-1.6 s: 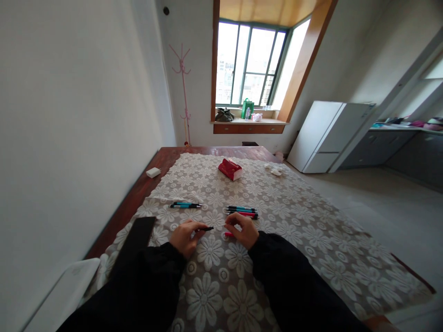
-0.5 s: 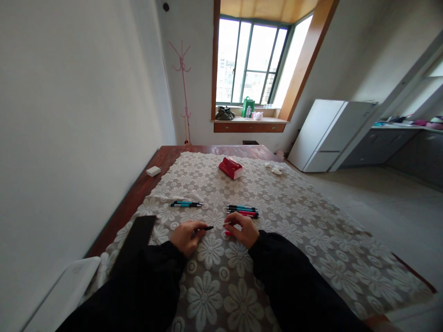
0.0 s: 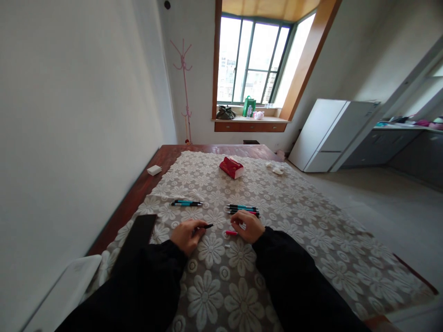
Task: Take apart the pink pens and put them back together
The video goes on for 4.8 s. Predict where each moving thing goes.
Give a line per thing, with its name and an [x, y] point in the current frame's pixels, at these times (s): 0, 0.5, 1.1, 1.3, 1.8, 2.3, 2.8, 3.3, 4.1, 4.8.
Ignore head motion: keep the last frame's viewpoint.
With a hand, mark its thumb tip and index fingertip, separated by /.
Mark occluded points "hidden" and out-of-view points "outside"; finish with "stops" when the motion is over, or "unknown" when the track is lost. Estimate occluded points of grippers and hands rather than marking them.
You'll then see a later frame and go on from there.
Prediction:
pink pen barrel: [232, 233] [234, 232] [231, 239] [229, 237] [219, 231] [222, 233] [218, 234] [216, 236] [224, 220] [233, 213]
left hand: [204, 229]/[208, 226] [202, 228]/[206, 225] [202, 230]/[207, 227] [203, 229]/[207, 225] [217, 239]/[218, 235] [215, 236]/[213, 235] [212, 238]/[214, 237] [212, 241]/[214, 239] [202, 229]/[206, 219] [200, 227]/[202, 226]
right hand: [234, 224]/[232, 223] [228, 236]/[227, 233] [226, 248]/[226, 242] [227, 240]/[226, 242] [218, 231]/[219, 233] [214, 234]/[215, 236] [221, 239]/[217, 237] [218, 241]/[213, 232] [224, 221]/[218, 218] [236, 207]/[235, 207]

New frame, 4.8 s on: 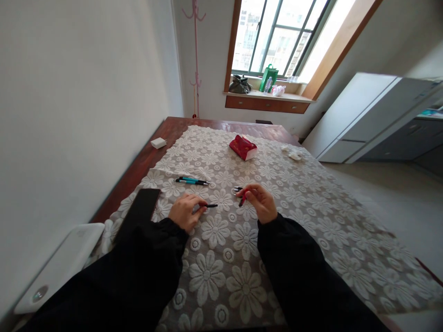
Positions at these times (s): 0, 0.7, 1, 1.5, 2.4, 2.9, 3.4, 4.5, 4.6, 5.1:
pink pen barrel: [244, 198] [242, 197] [239, 201] [237, 202] [229, 209] stops
right hand: [248, 192]/[246, 191] [237, 199]/[236, 197] [235, 202]/[234, 201] [234, 204]/[234, 202] [227, 212]/[225, 210] stops

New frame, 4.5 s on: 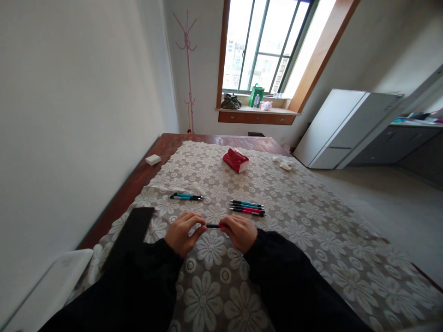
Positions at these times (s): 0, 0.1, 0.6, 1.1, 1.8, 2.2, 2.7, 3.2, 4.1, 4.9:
black pen grip section: [212, 225] [213, 226] [211, 226] [211, 226] [204, 220] [205, 223] [203, 225] [203, 228] [200, 231] [195, 225]
pink pen barrel: [223, 225] [224, 226] [222, 226] [223, 226] [217, 222] [218, 224] [216, 226] [216, 229] [214, 232] [210, 229]
left hand: [205, 227]/[205, 225] [205, 228]/[206, 224] [206, 229]/[205, 225] [205, 226]/[204, 229] [197, 217]/[195, 225] [197, 218]/[192, 229] [196, 218]/[189, 233] [195, 219]/[189, 235] [193, 219]/[181, 238] [188, 214]/[178, 231]
right hand: [222, 228]/[221, 228] [222, 227]/[221, 228] [221, 227]/[221, 228] [221, 227]/[220, 228] [222, 225]/[222, 223] [222, 227]/[222, 228] [220, 229]/[221, 227] [221, 231]/[223, 236] [217, 236]/[220, 237] [220, 232]/[227, 236]

